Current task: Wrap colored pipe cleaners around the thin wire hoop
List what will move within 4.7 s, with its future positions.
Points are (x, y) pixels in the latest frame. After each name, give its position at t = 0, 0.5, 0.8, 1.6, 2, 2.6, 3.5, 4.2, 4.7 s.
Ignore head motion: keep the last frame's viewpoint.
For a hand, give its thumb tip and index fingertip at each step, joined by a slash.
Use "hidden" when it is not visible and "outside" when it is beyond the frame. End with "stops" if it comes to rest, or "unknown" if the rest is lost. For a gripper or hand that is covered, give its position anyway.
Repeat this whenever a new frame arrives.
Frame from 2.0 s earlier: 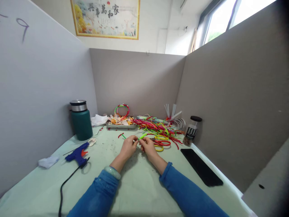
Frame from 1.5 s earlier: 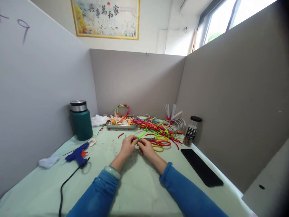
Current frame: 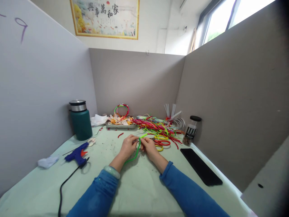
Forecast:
green pipe cleaner: (137, 153) (137, 151) (137, 151) (131, 138) (127, 131) (129, 134) (130, 129) (137, 139) (138, 139)
left hand: (137, 141)/(140, 139) (137, 141)/(139, 139) (138, 141)/(140, 139) (139, 140)/(140, 143) (137, 139)/(137, 144) (137, 139)/(137, 145) (138, 140)/(142, 135) (139, 140)/(141, 139) (138, 141)/(140, 141)

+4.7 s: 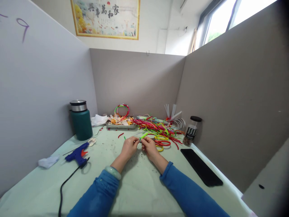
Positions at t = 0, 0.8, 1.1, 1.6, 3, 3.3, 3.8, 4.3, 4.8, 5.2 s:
green pipe cleaner: (139, 139) (136, 146) (138, 153) (138, 153) (131, 131) (132, 131) (132, 128) (136, 133) (139, 138) (139, 139)
right hand: (141, 139)/(143, 141) (137, 142)/(138, 146) (138, 144)/(139, 147) (138, 142)/(140, 147) (141, 139)/(141, 142) (140, 140)/(140, 143) (141, 139)/(141, 143) (141, 139)/(142, 142) (141, 139)/(141, 142) (140, 140)/(139, 140)

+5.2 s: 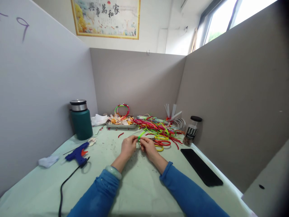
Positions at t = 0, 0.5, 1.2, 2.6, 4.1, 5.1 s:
green pipe cleaner: (139, 139) (138, 137) (137, 140) (140, 148) (129, 142) (129, 137)
left hand: (137, 139)/(138, 138) (136, 138)/(137, 137) (135, 139)/(138, 137) (139, 139)/(141, 137) (138, 140)/(138, 144) (138, 138)/(137, 145)

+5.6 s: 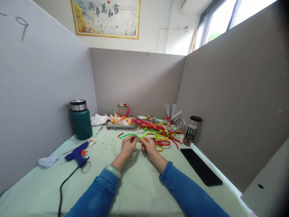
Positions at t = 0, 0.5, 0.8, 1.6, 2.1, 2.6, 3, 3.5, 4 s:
green pipe cleaner: (130, 135) (139, 135) (140, 135) (136, 128) (134, 130) (134, 132) (139, 140) stops
left hand: (138, 137)/(137, 141) (138, 138)/(140, 137) (139, 139)/(141, 137) (139, 140)/(143, 138) (140, 141)/(142, 139) (139, 140)/(141, 138) (140, 141)/(140, 140) stops

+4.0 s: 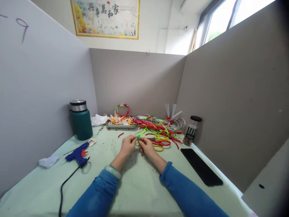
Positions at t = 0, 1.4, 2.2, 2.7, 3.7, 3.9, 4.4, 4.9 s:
green pipe cleaner: (138, 139) (141, 151) (124, 133) (111, 122) (143, 151) (140, 150) (132, 138) (137, 136)
thin wire hoop with lime wrapping: (141, 133) (142, 136) (134, 129) (126, 116) (145, 140) (143, 139) (145, 139) (146, 138)
yellow pipe cleaner: (150, 134) (150, 134) (149, 132) (163, 126) (151, 135) stops
left hand: (137, 138)/(139, 139) (136, 141)/(139, 140) (131, 132)/(129, 140) (122, 121)/(122, 129) (142, 143)/(142, 146) (140, 143)/(143, 143) (141, 141)/(139, 148) (141, 140)/(141, 142)
right hand: (139, 141)/(138, 141) (139, 141)/(139, 144) (152, 131)/(152, 137) (164, 128)/(161, 132) (144, 135)/(146, 142) (143, 136)/(145, 142) (142, 137)/(145, 142) (145, 135)/(146, 141)

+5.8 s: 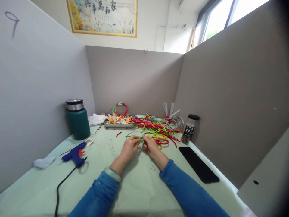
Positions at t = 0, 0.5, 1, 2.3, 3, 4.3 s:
green pipe cleaner: (137, 138) (140, 141) (137, 139) (138, 147) (136, 146) (134, 145)
thin wire hoop with lime wrapping: (144, 137) (144, 137) (141, 135) (139, 132) (141, 132) (142, 132)
left hand: (139, 142)/(143, 141) (139, 141)/(142, 141) (135, 139)/(137, 138) (135, 140)/(137, 138) (137, 140)/(139, 140) (139, 139)/(140, 143)
right hand: (143, 134)/(145, 139) (143, 135)/(143, 140) (137, 142)/(137, 143) (140, 138)/(139, 141) stops

